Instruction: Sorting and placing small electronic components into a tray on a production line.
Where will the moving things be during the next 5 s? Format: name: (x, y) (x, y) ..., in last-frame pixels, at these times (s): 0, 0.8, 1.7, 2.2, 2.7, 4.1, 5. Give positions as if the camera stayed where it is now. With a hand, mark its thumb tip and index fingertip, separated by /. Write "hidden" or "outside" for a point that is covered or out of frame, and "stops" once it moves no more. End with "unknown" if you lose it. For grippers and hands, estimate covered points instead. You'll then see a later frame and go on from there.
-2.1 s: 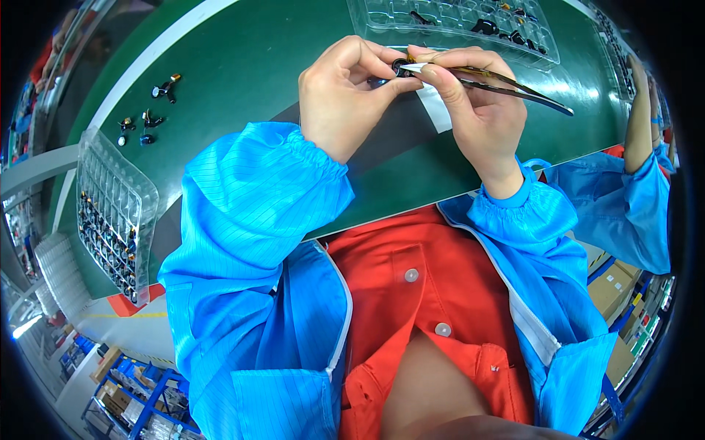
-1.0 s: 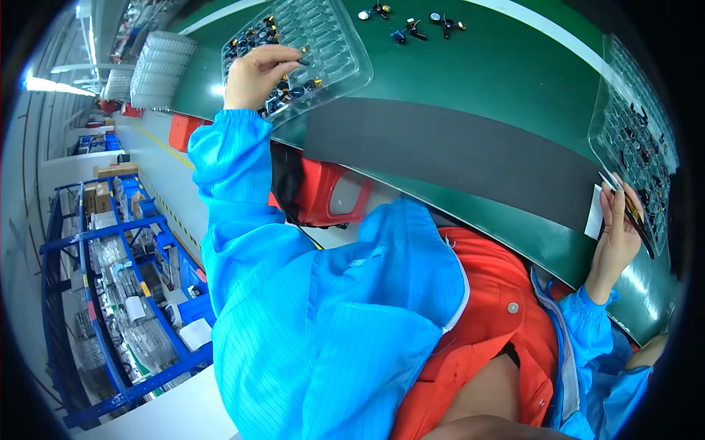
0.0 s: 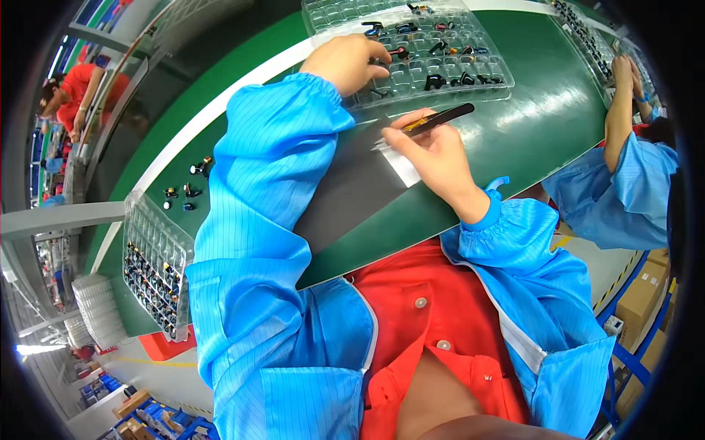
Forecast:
black tweezers with white tips: (426, 122) (429, 125) (418, 129) (417, 135) (414, 138) (429, 115) (415, 129)
small black earbud component: (377, 60) (330, 117) (350, 150) (354, 151) (353, 151) (144, 258) hidden
left hand: (379, 70)/(383, 55) (323, 125)/(322, 101) (363, 150)/(342, 152) (368, 154)/(344, 156) (366, 154)/(345, 157) (152, 256)/(147, 253) (314, 86)/(317, 63)
right hand: (389, 134)/(395, 126) (387, 132)/(397, 122) (389, 127)/(384, 125) (381, 140)/(381, 130) (376, 144)/(374, 134) (405, 117)/(402, 113) (376, 140)/(384, 132)

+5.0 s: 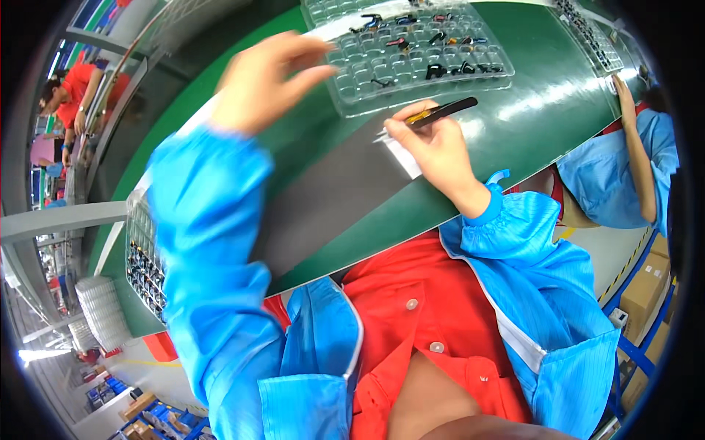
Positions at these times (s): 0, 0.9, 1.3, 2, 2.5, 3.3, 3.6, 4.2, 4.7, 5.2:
black tweezers with white tips: (430, 115) (434, 110) (435, 109) (431, 122) (414, 135) (423, 123) (438, 108) (437, 109) (418, 128) (423, 119)
small black earbud component: (399, 44) (317, 115) (351, 136) (358, 139) (349, 145) (325, 145) (185, 182) (151, 262) hidden hidden
left hand: (325, 72)/(326, 50) (323, 106)/(315, 83) (374, 135)/(360, 115) (379, 141)/(355, 144) (367, 143)/(346, 150) (350, 137)/(333, 136) (215, 164)/(207, 161) (159, 257)/(158, 251) (356, 65)/(356, 46) (432, 43)/(437, 39)
right hand: (390, 127)/(397, 120) (391, 116)/(398, 111) (399, 115)/(404, 110) (392, 126)/(392, 115) (369, 142)/(370, 129) (396, 121)/(392, 116) (413, 107)/(407, 104) (410, 110)/(403, 105) (380, 140)/(386, 135) (382, 137)/(387, 125)

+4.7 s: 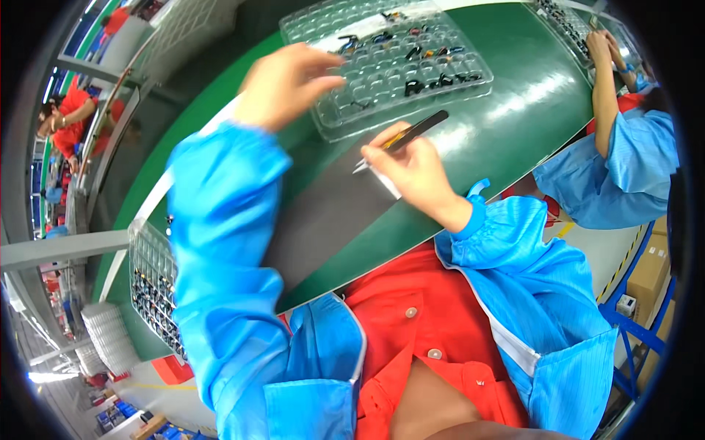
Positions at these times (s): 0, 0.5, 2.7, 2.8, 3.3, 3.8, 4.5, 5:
black tweezers with white tips: (403, 137) (408, 128) (372, 137) (378, 135) (387, 130) (380, 143) (384, 155) (402, 137)
small black earbud component: (414, 53) (416, 54) (324, 172) (319, 171) (312, 169) (313, 172) (318, 172) (308, 168)
left hand: (337, 83)/(336, 63) (410, 51)/(415, 46) (347, 166)/(318, 159) (343, 161)/(318, 149) (338, 161)/(317, 156) (340, 163)/(311, 164) (340, 160)/(318, 164) (337, 164)/(310, 157)
right hand: (367, 154)/(373, 148) (369, 150)/(374, 138) (348, 140)/(340, 138) (352, 142)/(344, 139) (357, 133)/(348, 130) (340, 155)/(344, 144) (348, 163)/(345, 150) (368, 135)/(365, 121)

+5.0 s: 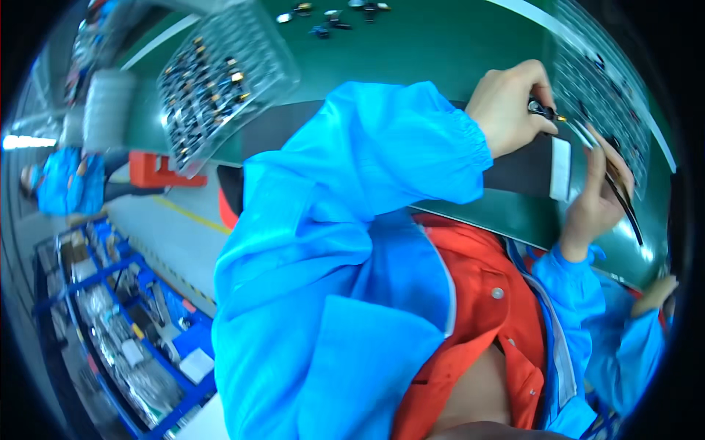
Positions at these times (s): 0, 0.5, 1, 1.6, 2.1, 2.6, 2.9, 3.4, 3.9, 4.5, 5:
black tweezers with white tips: (614, 178) (588, 155) (602, 182) (591, 187) (605, 200) (617, 214) (616, 221) (617, 224) (615, 223) (618, 222) (630, 239)
small black earbud component: (544, 111) (189, 52) hidden hidden hidden hidden hidden hidden hidden hidden hidden
small black earbud component: hidden hidden hidden (657, 187) (653, 178) (623, 142) (571, 100) (541, 149) (541, 150) (540, 148) (540, 159)
left hand: (551, 131)/(541, 102) (197, 58)/(189, 55) (158, 77)/(158, 72) (641, 170)/(651, 163) (646, 166)/(642, 164) unknown
right hand: (598, 148)/(601, 139) (575, 140)/(569, 133) (587, 160)/(577, 147) (557, 176)/(558, 169) (556, 178)/(564, 150) (600, 177)/(598, 167) (593, 181)/(594, 174) (595, 183)/(598, 179) (586, 182)/(594, 179) (610, 190)/(600, 178) (625, 213)/(618, 189)

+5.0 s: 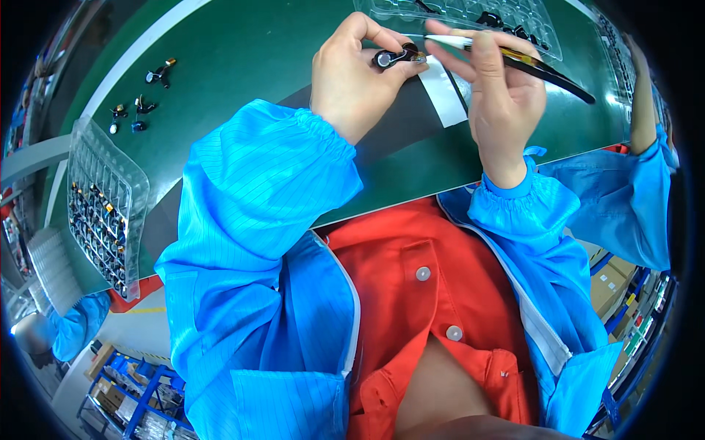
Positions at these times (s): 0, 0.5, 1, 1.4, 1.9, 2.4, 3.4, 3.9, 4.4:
black tweezers with white tips: (513, 58) (508, 65) (497, 65) (495, 66) (491, 67) (497, 45) (462, 44) (459, 47) (481, 47)
left hand: (416, 62)/(390, 48) (418, 62)/(390, 49) (424, 57)/(397, 47) (420, 60)/(393, 46) (421, 64)/(391, 51) (368, 38)/(346, 24) (81, 95)/(83, 76) outside unknown
right hand: (490, 42)/(473, 32) (467, 48)/(460, 38) (445, 53)/(449, 42) (439, 53)/(445, 40) (441, 56)/(446, 43) (472, 37)/(457, 34) (419, 42)/(421, 41) (420, 48)/(425, 49) (435, 36)/(443, 34)

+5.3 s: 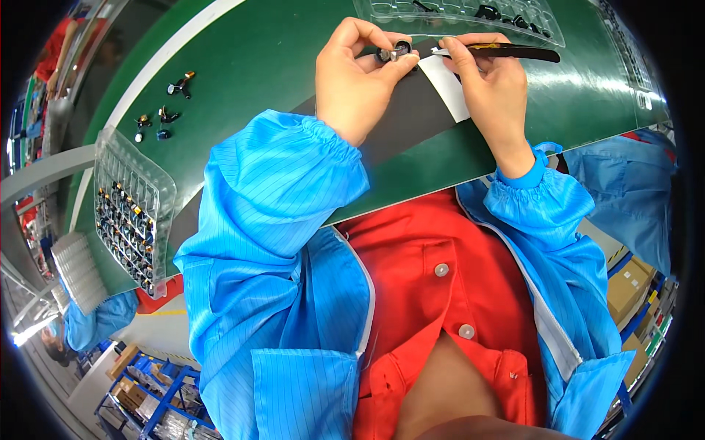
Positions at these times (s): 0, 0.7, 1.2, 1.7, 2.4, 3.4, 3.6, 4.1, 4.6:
black tweezers with white tips: (496, 51) (507, 51) (500, 52) (494, 52) (502, 47) (485, 49) (488, 52) (475, 45) (493, 53)
small black earbud component: (393, 52) (405, 50) (402, 45) (405, 48) (114, 107) hidden hidden hidden hidden
left hand: (414, 59)/(389, 42) (422, 56)/(397, 38) (422, 52)/(391, 36) (426, 53)/(396, 39) (151, 74)/(147, 76) (103, 63)/(107, 47) outside outside outside
right hand: (450, 44)/(454, 40) (462, 39)/(459, 31) (447, 43)/(450, 33) (442, 45)/(445, 32) (477, 38)/(466, 36) (443, 49)/(447, 47) (445, 52)/(451, 50) (430, 49)/(437, 46) (447, 42)/(455, 39)

